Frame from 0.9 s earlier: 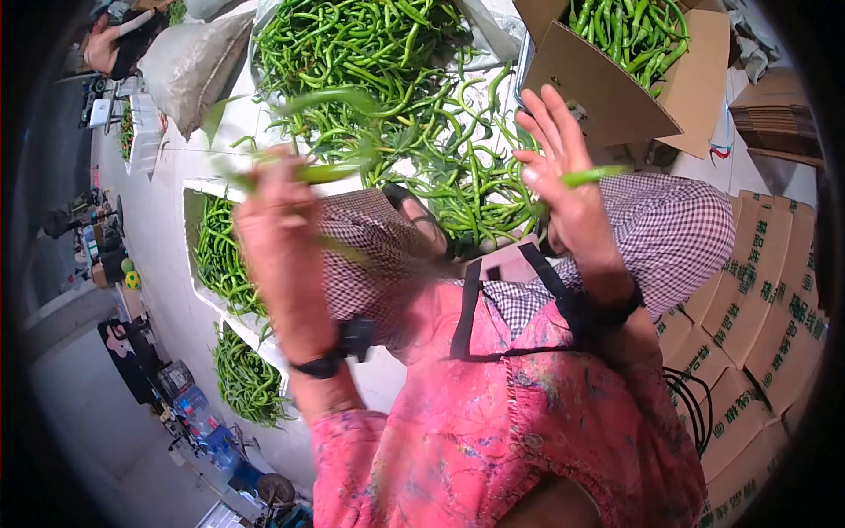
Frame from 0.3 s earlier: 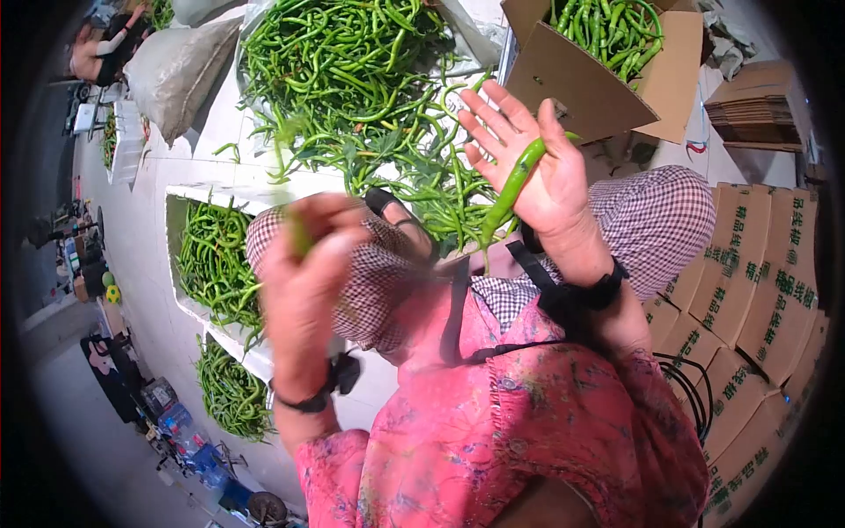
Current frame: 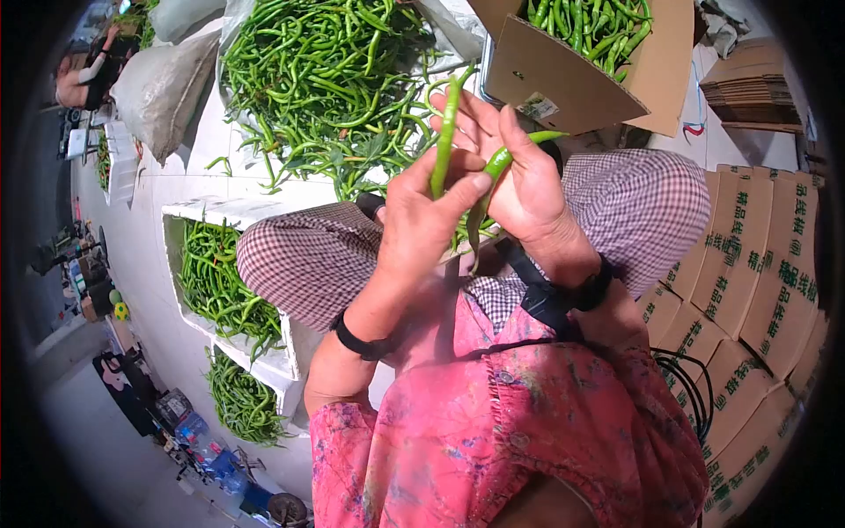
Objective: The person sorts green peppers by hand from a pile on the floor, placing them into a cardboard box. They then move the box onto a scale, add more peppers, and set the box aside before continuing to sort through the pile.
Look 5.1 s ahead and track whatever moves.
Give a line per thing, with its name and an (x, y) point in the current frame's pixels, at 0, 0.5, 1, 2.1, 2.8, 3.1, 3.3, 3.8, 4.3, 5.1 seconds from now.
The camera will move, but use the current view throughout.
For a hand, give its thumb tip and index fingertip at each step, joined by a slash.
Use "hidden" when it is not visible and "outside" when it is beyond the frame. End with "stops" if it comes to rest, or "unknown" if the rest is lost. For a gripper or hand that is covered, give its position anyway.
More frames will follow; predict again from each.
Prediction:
long green pepper: (492, 170) (482, 159) (481, 164) outside outside (609, 4) hidden hidden hidden hidden
long green pepper: (446, 135) (467, 137) (477, 147) outside outside outside hidden hidden hidden hidden
left hand: (485, 183)/(474, 155) (498, 162)/(482, 131) (494, 176)/(496, 175) outside (573, 30)/outside (583, 35)/(595, 16) (566, 12)/(563, 2) outside (294, 127)/(298, 122) (368, 159)/(361, 150)
right hand: (515, 103)/(452, 94) (503, 94)/(460, 103) (482, 123)/(461, 123) (691, 125)/(674, 96) outside outside outside (641, 20)/(635, 14) (575, 62)/(552, 47) (449, 161)/(426, 129)

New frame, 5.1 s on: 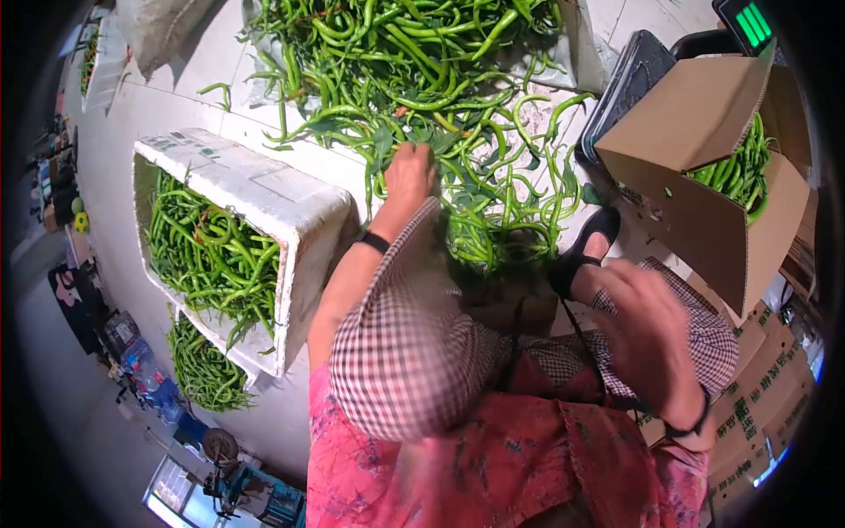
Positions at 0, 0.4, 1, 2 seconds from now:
left hand: (433, 164)/(427, 150) (449, 189)/(454, 169) (432, 131)/(442, 115) (465, 205)/(481, 192)
right hand: (606, 317)/(608, 275) (492, 198)/(486, 176) (529, 161)/(527, 163) (555, 103)/(561, 109)

